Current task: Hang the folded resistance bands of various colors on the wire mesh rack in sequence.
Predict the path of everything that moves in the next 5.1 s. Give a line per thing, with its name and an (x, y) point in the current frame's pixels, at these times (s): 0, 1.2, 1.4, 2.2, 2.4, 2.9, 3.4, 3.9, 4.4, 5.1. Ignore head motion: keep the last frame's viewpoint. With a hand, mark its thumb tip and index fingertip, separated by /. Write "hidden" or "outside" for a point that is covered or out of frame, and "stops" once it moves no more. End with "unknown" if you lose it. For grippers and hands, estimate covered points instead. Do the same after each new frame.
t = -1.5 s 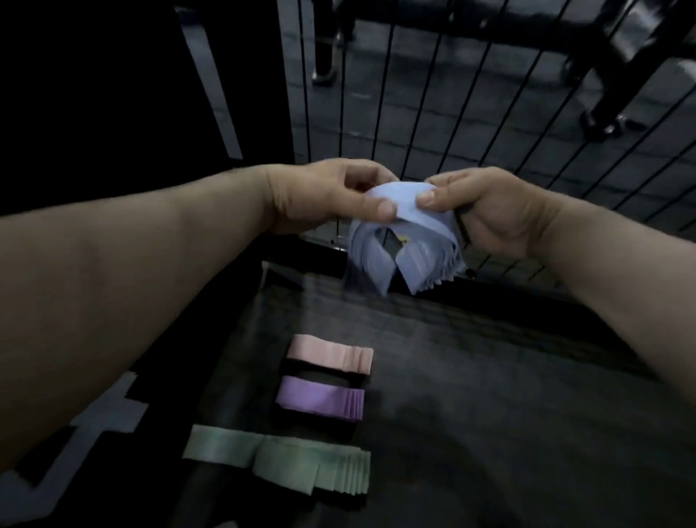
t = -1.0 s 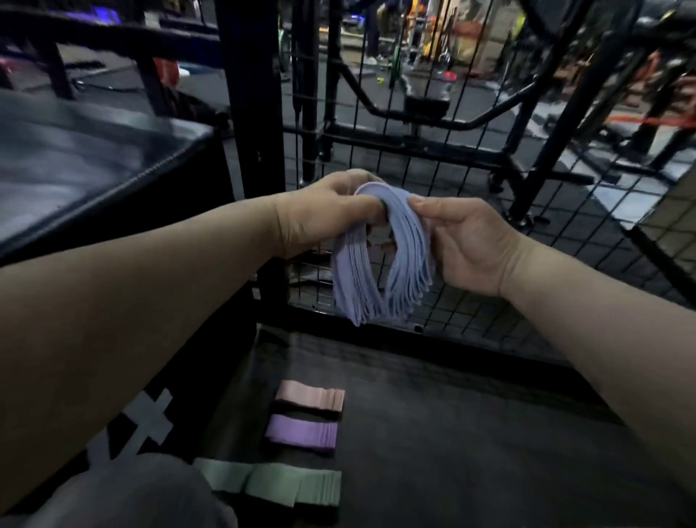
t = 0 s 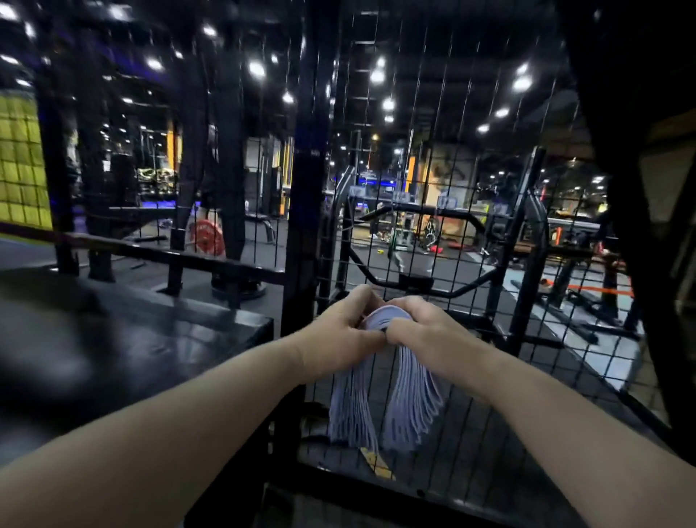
bundle of light blue resistance bands: (391, 365) (457, 303) (472, 304) (495, 294) (498, 299) (510, 261) (507, 238) (497, 248) (495, 266) (488, 263)
left hand: (390, 339)/(390, 320) (432, 267)/(440, 256) (452, 271)/(454, 257) (481, 263)/(490, 251) (484, 258)/(495, 248) (486, 235)/(492, 233) (493, 222)/(493, 223) (485, 232)/(484, 235) (475, 243)/(479, 239) (479, 262)/(475, 236)
right hand: (382, 328)/(377, 314) (431, 268)/(432, 249) (445, 288)/(449, 261) (495, 261)/(498, 245) (504, 271)/(502, 245) (506, 252)/(499, 237) (518, 231)/(507, 226) (498, 243)/(495, 241) (496, 248)/(495, 244) (488, 262)/(490, 248)

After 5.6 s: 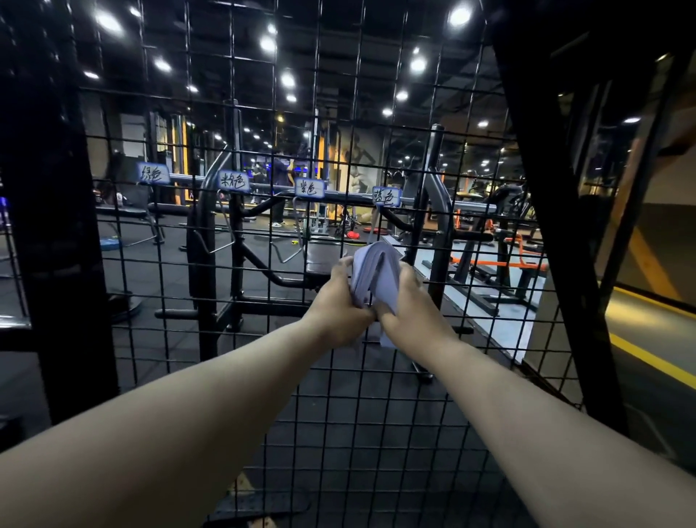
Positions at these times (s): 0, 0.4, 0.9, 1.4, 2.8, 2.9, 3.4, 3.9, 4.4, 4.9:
left hand: (372, 305)/(360, 264) (379, 302)/(355, 274) (384, 315)/(368, 307) (376, 337)/(368, 328) (390, 354)/(381, 344) (378, 344)/(374, 338) (370, 337)/(354, 310) (384, 284)/(363, 231) (379, 280)/(366, 237) (372, 272)/(381, 255)
right hand: (376, 299)/(391, 269) (381, 312)/(391, 300) (371, 325)/(398, 303) (378, 338)/(399, 304) (387, 339)/(396, 329) (387, 339)/(397, 331) (385, 305)/(394, 298) (392, 323)/(398, 304) (384, 290)/(388, 280) (380, 271)/(387, 275)

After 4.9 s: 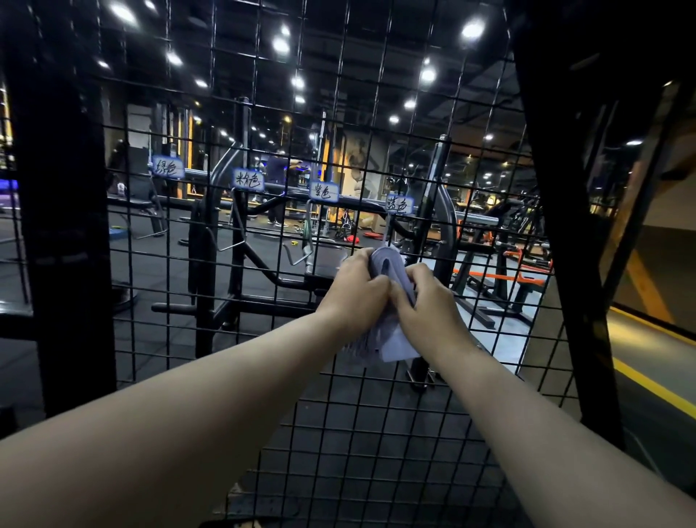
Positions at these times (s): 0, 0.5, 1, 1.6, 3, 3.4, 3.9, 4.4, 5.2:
bundle of light blue resistance bands: (391, 296) (390, 286) (386, 289) (380, 294) (374, 299) stops
left hand: (383, 279)/(392, 263) (384, 280)/(383, 271) (377, 301)/(374, 269) (372, 340)/(367, 315) (377, 344)/(360, 304) (359, 356)/(356, 303) (355, 355)/(355, 305) (361, 359)/(359, 305) (355, 359)/(359, 305)
right hand: (391, 279)/(397, 284) (394, 283)/(405, 283) (382, 307)/(397, 269) (387, 337)/(389, 303) (394, 321)/(363, 351) (383, 306)/(364, 337) (386, 307)/(381, 338) (384, 301)/(378, 330) (382, 315)/(370, 336)

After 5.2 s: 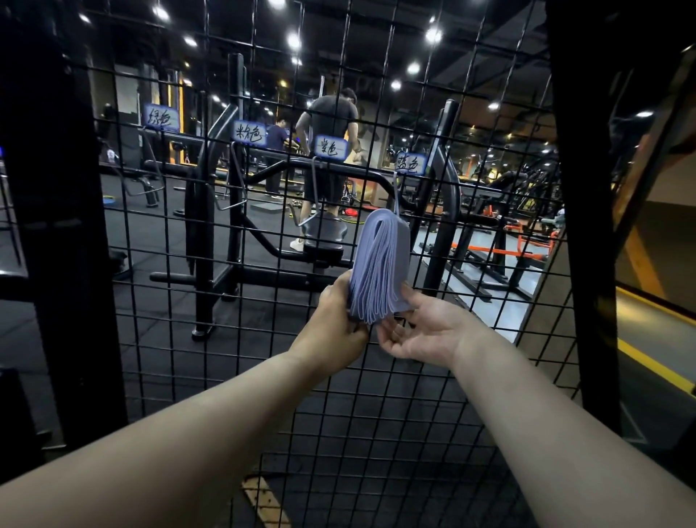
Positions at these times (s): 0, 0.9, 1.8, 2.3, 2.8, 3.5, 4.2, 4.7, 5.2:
bundle of light blue resistance bands: (380, 265) (375, 264) (380, 264) (378, 257) (382, 252) (386, 241) (380, 261) (365, 286) (365, 286)
left hand: (362, 323)/(367, 269) (357, 323)/(363, 269) (363, 283)/(373, 278) (374, 287)/(360, 291) (367, 247)/(364, 251) (376, 253)/(372, 255) (363, 298)/(357, 296) (313, 387)/(310, 389) outside
right hand: (390, 279)/(377, 300) (389, 286)/(380, 299) (404, 259)/(405, 287) (377, 240)/(414, 242) (386, 248)/(407, 240) (382, 254)/(416, 230) (367, 296)/(409, 272) (362, 388)/(393, 365) outside

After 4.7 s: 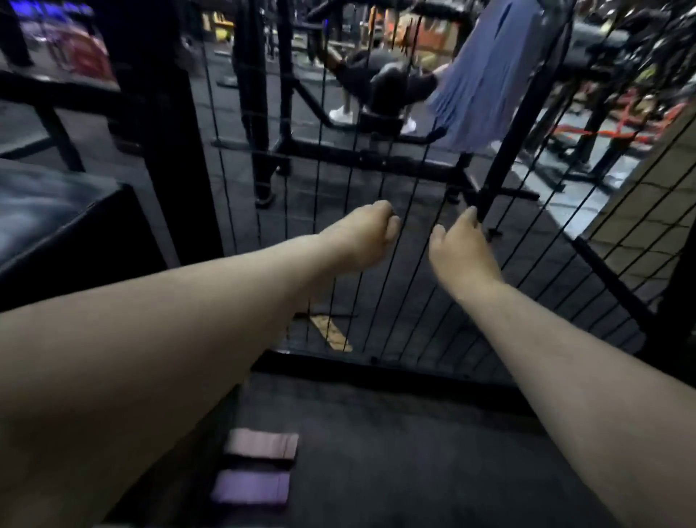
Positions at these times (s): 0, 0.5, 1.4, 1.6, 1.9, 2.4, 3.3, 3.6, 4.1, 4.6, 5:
bundle of pink resistance bands: (262, 444) (262, 444) (262, 444) (262, 444) (261, 448) (264, 448) (268, 425) (279, 400) (301, 389) (313, 498) outside
left hand: (397, 216)/(391, 222) (278, 379)/(287, 374) (221, 470)/(223, 449) (226, 461)/(231, 433) (230, 461)/(237, 428) (233, 453)/(245, 430) (263, 437)/(273, 412) (276, 412)/(276, 394) (265, 424)/(284, 385) (331, 403)/(345, 394) (334, 411)/(361, 441)
right hand: (444, 224)/(478, 207) (333, 392)/(342, 381) (274, 479)/(281, 474) (274, 464)/(290, 457) (277, 456)/(297, 452) (276, 458)/(298, 447) (259, 438)/(272, 394) (264, 415)/(284, 387) (240, 392)/(270, 330) outside/(298, 482) (450, 470)/outside

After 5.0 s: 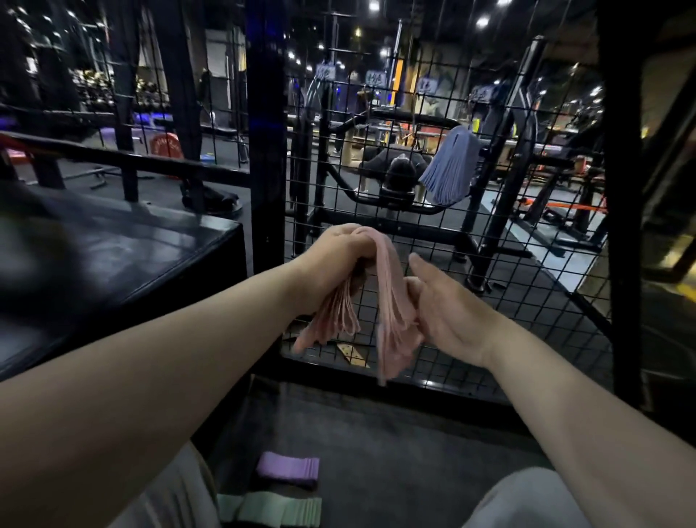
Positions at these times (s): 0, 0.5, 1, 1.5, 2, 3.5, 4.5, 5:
bundle of pink resistance bands: (378, 292) (364, 289) (347, 318) (363, 241) (362, 208) (372, 166) (346, 128) (353, 121)
left hand: (379, 251)/(386, 255) (343, 280)/(355, 275) (360, 277)/(371, 272) (360, 218)/(362, 220) (348, 209)/(362, 177) (365, 135)/(363, 126) (336, 112)/(341, 100) (336, 94)/(345, 96)
right hand: (409, 255)/(377, 298) (395, 297)/(392, 308) (339, 291)/(353, 259) (354, 244)/(356, 211) (341, 155)/(338, 151) (363, 138)/(352, 130) (348, 104)/(358, 100) (349, 97)/(356, 95)

